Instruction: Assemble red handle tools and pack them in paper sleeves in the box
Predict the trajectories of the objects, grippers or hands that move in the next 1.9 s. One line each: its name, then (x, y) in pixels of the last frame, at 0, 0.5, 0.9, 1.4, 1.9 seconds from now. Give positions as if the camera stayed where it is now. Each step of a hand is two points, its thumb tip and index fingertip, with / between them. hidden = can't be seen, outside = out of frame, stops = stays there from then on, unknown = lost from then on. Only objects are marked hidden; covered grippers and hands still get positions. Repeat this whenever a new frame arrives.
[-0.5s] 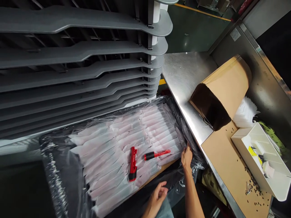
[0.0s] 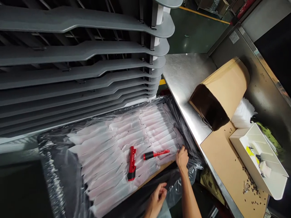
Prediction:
left hand: (166, 189)/(166, 186) (160, 185)/(162, 183) (145, 181)/(149, 178) (152, 179)/(156, 177) (170, 170)/(171, 158)

